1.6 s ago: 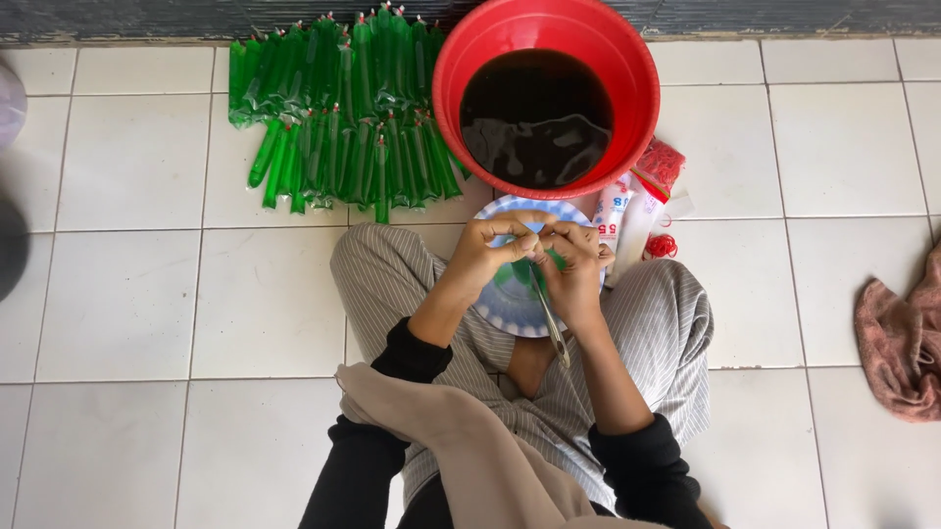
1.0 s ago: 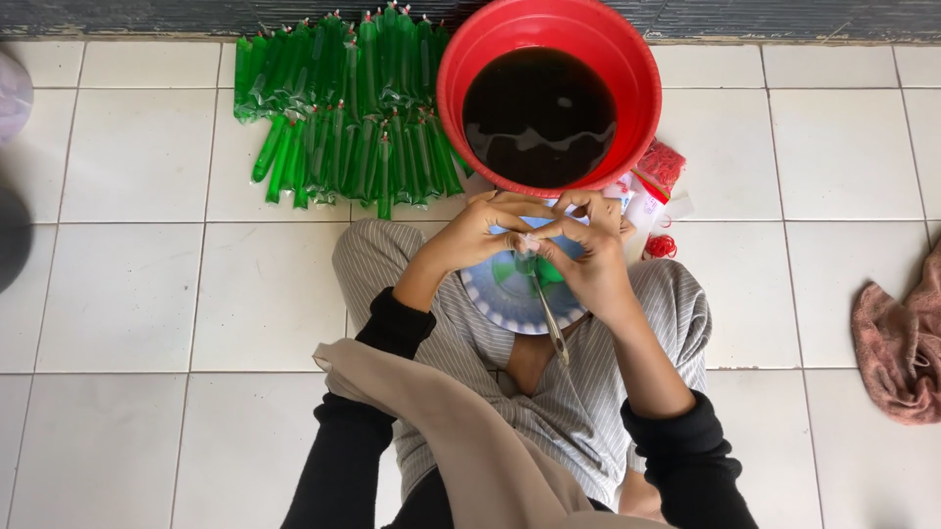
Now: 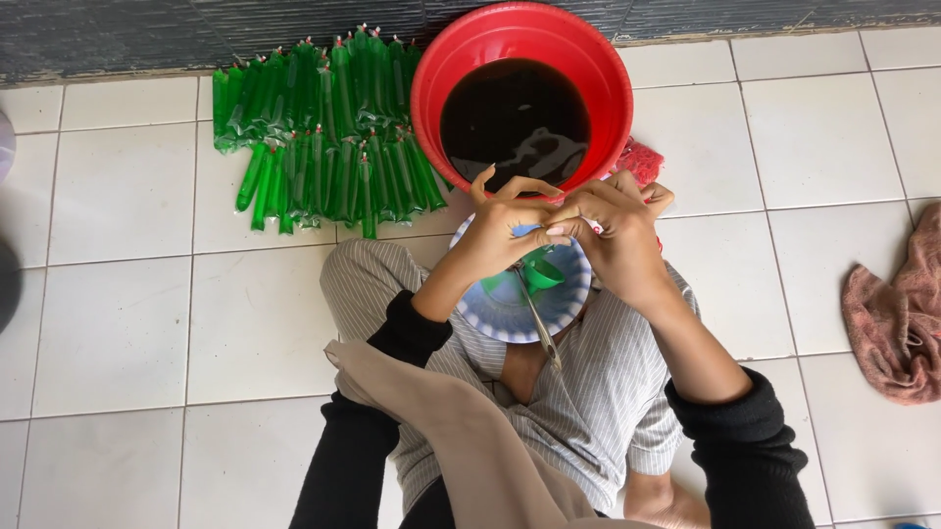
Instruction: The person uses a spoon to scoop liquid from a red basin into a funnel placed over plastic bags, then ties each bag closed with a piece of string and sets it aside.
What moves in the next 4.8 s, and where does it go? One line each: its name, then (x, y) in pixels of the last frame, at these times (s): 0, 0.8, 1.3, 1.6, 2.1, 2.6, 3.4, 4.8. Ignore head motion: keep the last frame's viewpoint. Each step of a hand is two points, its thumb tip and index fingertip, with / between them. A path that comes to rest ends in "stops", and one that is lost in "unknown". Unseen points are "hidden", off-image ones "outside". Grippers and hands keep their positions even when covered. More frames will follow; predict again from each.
tube bag filled with green liquid: (529, 256) (563, 227) (549, 226) (551, 235) (554, 231) (564, 231) (521, 273) (570, 306)
left hand: (565, 237)/(557, 238) (573, 225)/(572, 241) (565, 224)/(557, 235) (566, 228)/(561, 239) (568, 230)/(567, 239) (575, 224)/(582, 231) (533, 255)/(534, 263) (616, 223)/(605, 230)
right hand: (546, 222)/(552, 225) (667, 235)/(665, 233) (653, 233)/(655, 235) (655, 210)/(661, 206) (648, 225)/(650, 216) (652, 218)/(658, 212) (556, 248)/(563, 244) (642, 196)/(635, 195)

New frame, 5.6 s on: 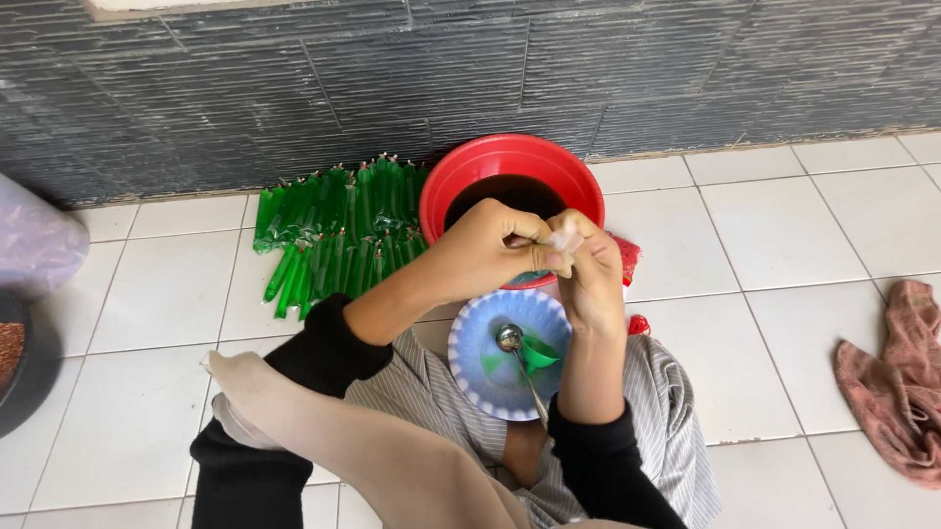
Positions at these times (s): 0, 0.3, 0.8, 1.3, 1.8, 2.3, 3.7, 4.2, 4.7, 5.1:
tube bag filled with green liquid: (550, 259) (548, 330) (589, 378) (536, 243) (503, 285) (489, 273) (521, 317) (509, 324) stops
left hand: (573, 261)/(565, 264) (574, 276)/(555, 282) (616, 297)/(608, 293) (545, 221)/(538, 220) (502, 231)/(505, 244) (480, 233)/(490, 240) (496, 276)/(503, 287) (495, 280)/(494, 286) (501, 291)/(504, 293) (514, 303)/(513, 293)
right hand: (560, 233)/(552, 247) (616, 206)/(614, 232) (561, 261)/(545, 273) (560, 249)/(546, 240) (495, 271)/(484, 262) (483, 262)/(480, 272) (543, 289)/(536, 309) (527, 301)/(516, 295) (511, 312)/(514, 313) (520, 306)/(521, 305)

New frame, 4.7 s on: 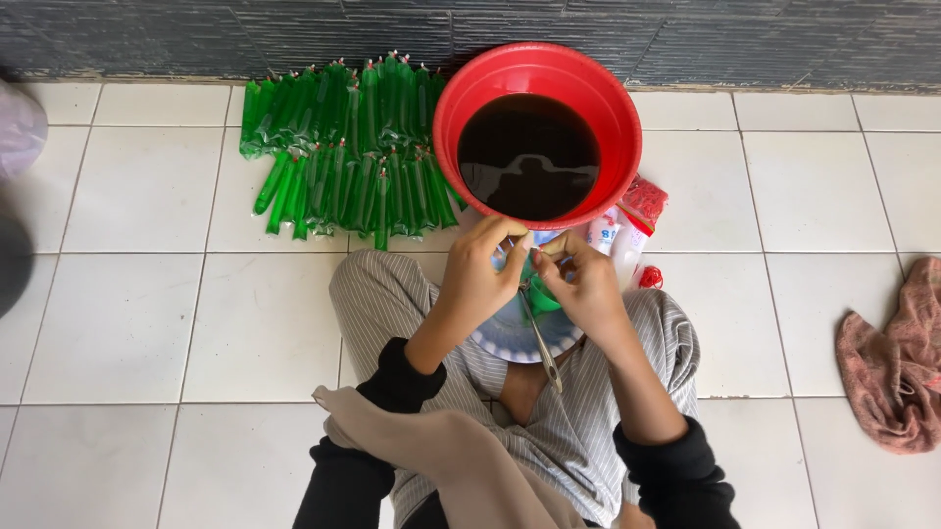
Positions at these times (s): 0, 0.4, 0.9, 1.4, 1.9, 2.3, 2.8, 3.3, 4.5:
tube bag filled with green liquid: (529, 270) (533, 273) (534, 285) (536, 281) (529, 295) (528, 275) (532, 279) (525, 306) (407, 194)
red rubber band: hidden hidden hidden (565, 250) (556, 251) (542, 246) (546, 260) (547, 261) hidden
left hand: (529, 238)/(533, 241) (547, 256)/(546, 244) (542, 252)/(546, 247) (556, 260)/(561, 265) (552, 253)/(528, 238) (542, 246)/(520, 233) (545, 248)/(526, 238) (536, 271)/(545, 257) (411, 220)/(407, 196)
right hand: (533, 260)/(536, 261) (554, 261)/(555, 260) (555, 273)/(563, 259) (586, 284)/(603, 243) (568, 265)/(588, 225) (548, 257)/(555, 230) (541, 264)/(544, 257) (549, 250)/(548, 248) (417, 207)/(410, 186)

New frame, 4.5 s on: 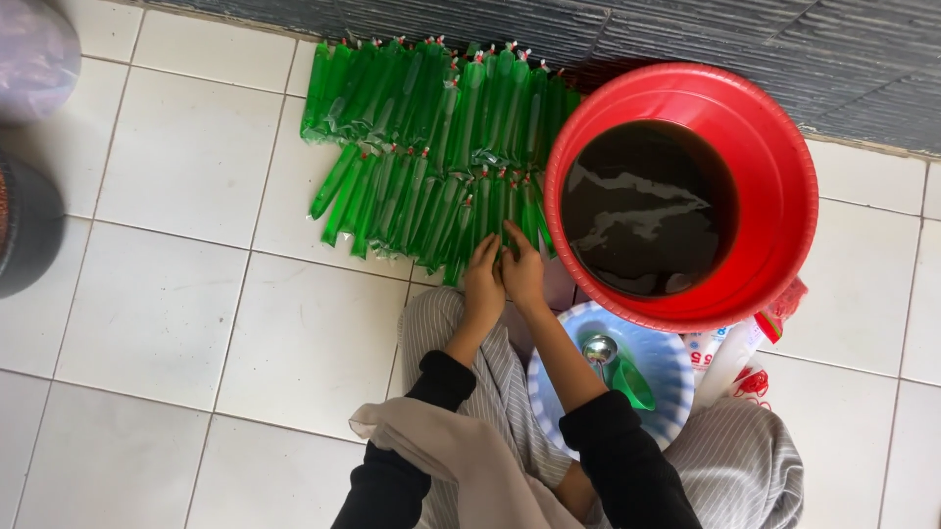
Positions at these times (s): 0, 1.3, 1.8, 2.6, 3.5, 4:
clear plastic tube bag: hidden (735, 375) (733, 421) (582, 444) (573, 428) (609, 432)
left hand: (497, 262)/(499, 231) (755, 388)/(746, 386) (790, 411)/(799, 401) (554, 393)/(564, 377) (546, 396)/(557, 378) (567, 414)/(555, 382)
right hand: (508, 248)/(505, 221) (750, 362)/(750, 364) (687, 434)/(697, 453) (667, 507)/(641, 425) (596, 446)/(587, 443) (663, 437)/(676, 459)

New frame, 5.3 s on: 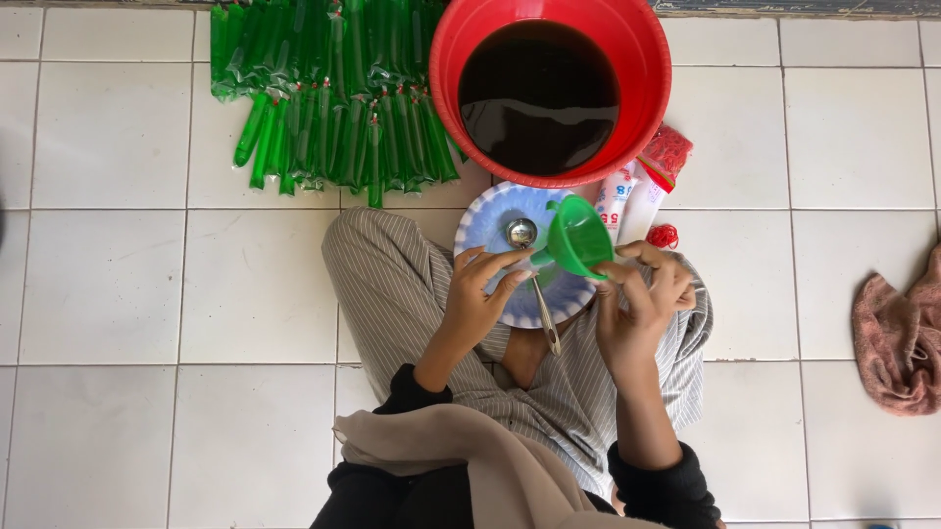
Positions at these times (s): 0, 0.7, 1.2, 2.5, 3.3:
clear plastic tube bag: (522, 269) hidden hidden hidden (547, 219)
green plastic funnel: (575, 240) (500, 239) (452, 234) (512, 200) (559, 145)
metal ladle spoon: (538, 291) (538, 291) (556, 272) (583, 148) (637, 164)
left hand: (526, 271)/(533, 253) (499, 257)/(441, 222) (470, 253)/(418, 227) (509, 217)/(494, 168) (560, 178)/(533, 111)
right hand: (590, 266)/(599, 271) (543, 281)/(562, 243) (572, 295)/(578, 291) (622, 150)/(620, 150) (701, 198)/(711, 193)

